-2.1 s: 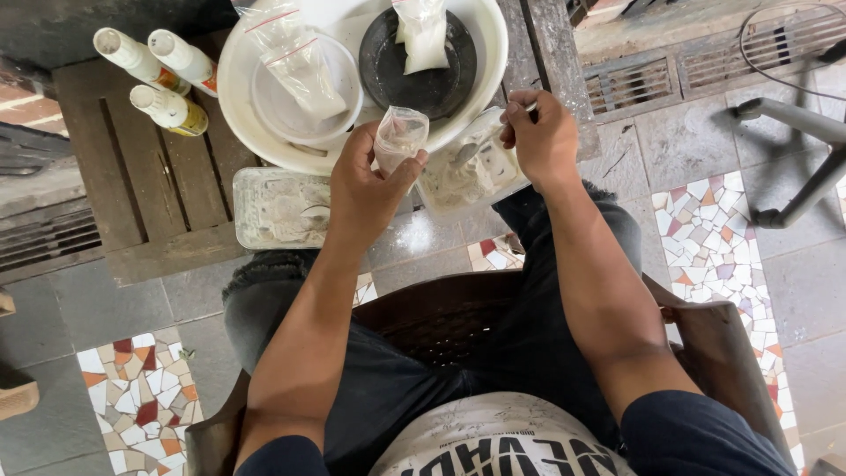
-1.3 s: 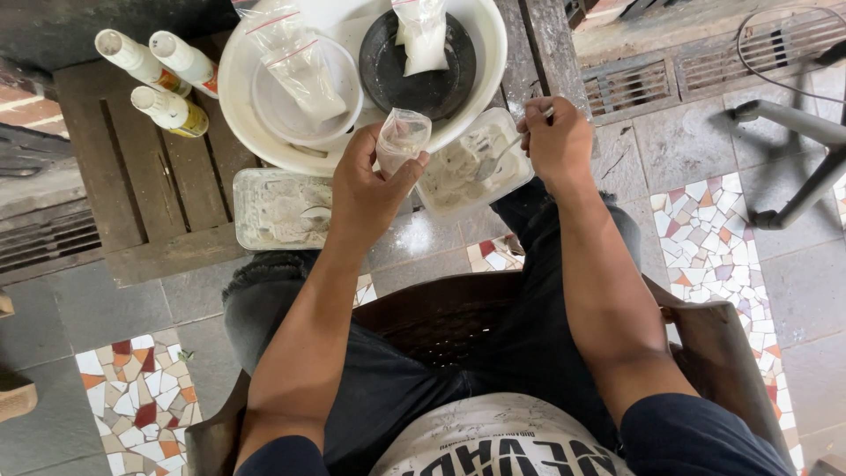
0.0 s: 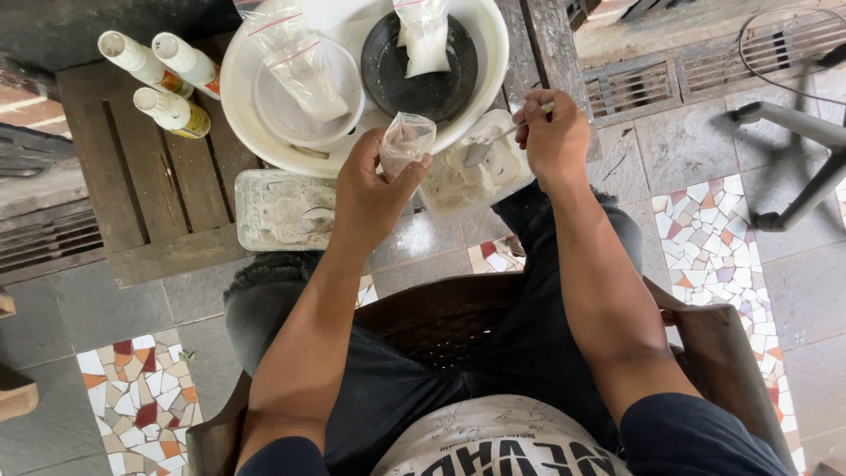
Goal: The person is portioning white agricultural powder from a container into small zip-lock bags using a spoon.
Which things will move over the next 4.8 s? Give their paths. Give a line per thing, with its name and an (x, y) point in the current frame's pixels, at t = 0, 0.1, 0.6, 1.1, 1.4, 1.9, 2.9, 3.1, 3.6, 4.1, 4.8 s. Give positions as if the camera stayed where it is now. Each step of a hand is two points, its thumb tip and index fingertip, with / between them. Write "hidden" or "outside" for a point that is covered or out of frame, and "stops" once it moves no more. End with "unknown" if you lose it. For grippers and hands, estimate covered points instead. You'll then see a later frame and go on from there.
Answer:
small open zip-lock bag of powder: (406, 144) (406, 144) (405, 145) (430, 161) (432, 163) (393, 141) (403, 144) (404, 144) (403, 144) (410, 149) (433, 168)
metal spoon: (504, 135) (504, 135) (515, 131) (527, 131) (497, 158) (493, 155) (483, 142) (483, 142) (495, 137) (528, 131) (500, 155)
left hand: (424, 164)/(404, 142) (424, 165)/(404, 142) (427, 165)/(403, 139) (444, 179)/(428, 153) (445, 181)/(430, 152) (414, 159)/(391, 132) (423, 165)/(400, 140) (424, 164)/(402, 140) (427, 162)/(404, 135) (428, 172)/(401, 134) (455, 189)/(436, 143)
right hand: (536, 104)/(527, 100) (534, 105)/(527, 100) (555, 97)/(544, 92) (593, 95)/(584, 90) (507, 162)/(510, 150) (526, 117)/(515, 116) (512, 112)/(506, 112) (512, 112)/(507, 110) (522, 110)/(517, 107) (585, 97)/(574, 86) (528, 142)/(536, 150)

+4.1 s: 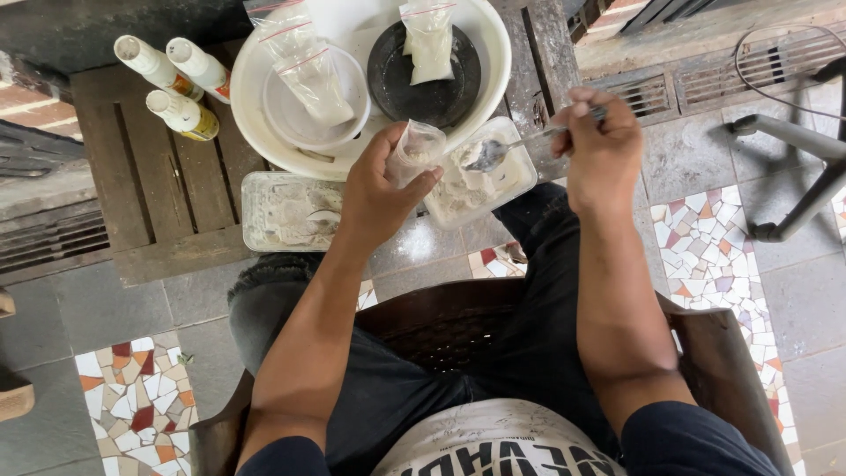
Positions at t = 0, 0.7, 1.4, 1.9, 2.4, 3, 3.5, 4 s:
small open zip-lock bag of powder: (415, 153) (437, 173) (435, 172) (433, 167) (432, 163) (423, 157) (406, 147) (406, 147)
metal spoon: (530, 138) (504, 159) (484, 162) (495, 153) (497, 155) (545, 129) (492, 149) (476, 153)
left hand: (433, 176)/(407, 139) (459, 193)/(440, 148) (463, 189)/(439, 147) (462, 185)/(435, 145) (462, 182)/(432, 144) (446, 174)/(421, 139) (436, 161)/(404, 127) (437, 161)/(406, 127)
right hand: (586, 106)/(575, 95) (531, 147)/(538, 155) (513, 165)/(513, 165) (541, 156)/(539, 155) (546, 153)/(542, 153) (615, 119)/(610, 114) (519, 117)/(507, 123) (499, 122)/(491, 130)

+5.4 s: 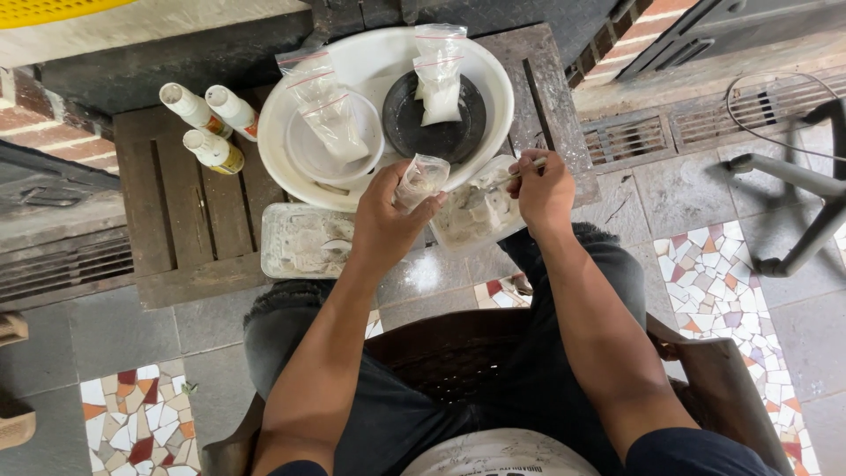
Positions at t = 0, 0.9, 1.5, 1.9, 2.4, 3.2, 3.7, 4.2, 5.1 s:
small open zip-lock bag of powder: (420, 184) (446, 199) (441, 197) (443, 195) (436, 190) (424, 182) (421, 181) (423, 183) (436, 190)
metal spoon: (505, 180) hidden (534, 197) hidden (584, 148) (520, 193) (521, 181) (523, 185) (546, 189)
left hand: (446, 197)/(420, 168) (461, 216)/(447, 182) (463, 213)/(442, 179) (462, 212)/(441, 178) (452, 208)/(433, 176) (448, 203)/(420, 168) (448, 198)/(419, 168) (447, 201)/(418, 170) (457, 214)/(434, 174)
right hand: (530, 159)/(523, 160) (557, 156)/(554, 153) (526, 182)/(520, 178) (534, 177)/(528, 175) (608, 145)/(600, 141) (513, 158)/(508, 161) (519, 152)/(514, 158) (523, 149)/(516, 157) (547, 155)/(537, 157)

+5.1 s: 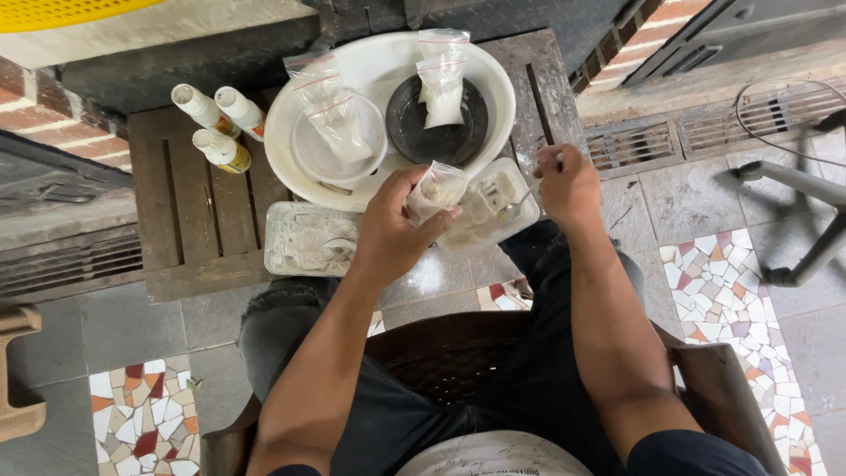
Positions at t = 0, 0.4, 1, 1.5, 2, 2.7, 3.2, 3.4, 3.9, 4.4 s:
small open zip-lock bag of powder: (435, 192) (434, 190) (435, 187) (451, 201) (430, 182) (430, 180) (428, 178) (427, 179) (436, 183) (433, 174)
metal spoon: (530, 189) (516, 196) (555, 184) (517, 213) (515, 189) (494, 200) stops
clear plastic container of white powder: (486, 210) (486, 210) (486, 210) (486, 210) (486, 210) (486, 210) (480, 209) (477, 211) (465, 221) (465, 221)
left hand: (454, 216)/(433, 177) (452, 215)/(429, 176) (450, 207)/(430, 170) (468, 217)/(452, 183) (450, 200)/(424, 168) (449, 202)/(427, 167) (455, 198)/(428, 164) (451, 203)/(429, 166) (453, 204)/(430, 166) (457, 201)/(427, 159)
right hand: (548, 160)/(538, 162) (528, 165)/(520, 173) (604, 141)/(589, 134) (499, 192)/(501, 186) (546, 149)/(533, 151) (517, 174)/(530, 158) (506, 247)/(507, 227) (501, 249)/(500, 233) (466, 212)/(466, 180) (448, 183)/(450, 192)

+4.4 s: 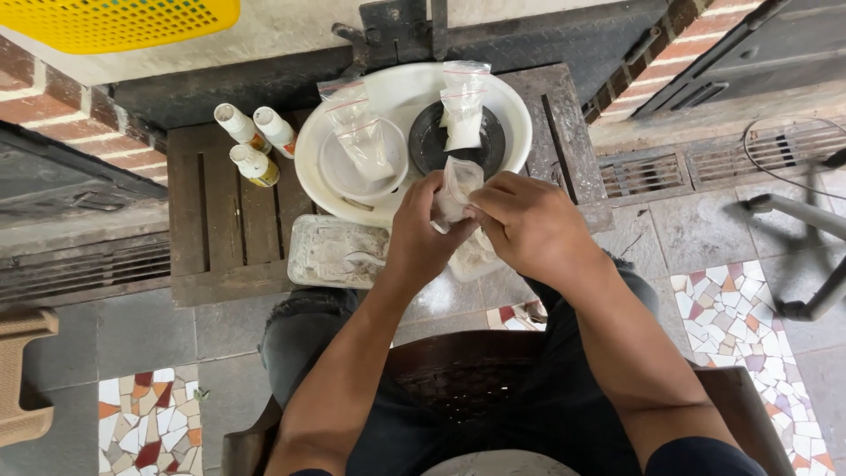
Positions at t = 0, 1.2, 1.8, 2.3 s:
small open zip-lock bag of powder: (456, 192) (479, 174) (467, 193) (455, 206)
left hand: (478, 218)/(449, 178) (452, 210)/(448, 191) (481, 231)/(448, 178) (475, 227)/(460, 185)
right hand: (470, 200)/(472, 208) (492, 178)/(495, 183) (468, 205)/(472, 210) (469, 220)/(477, 211)

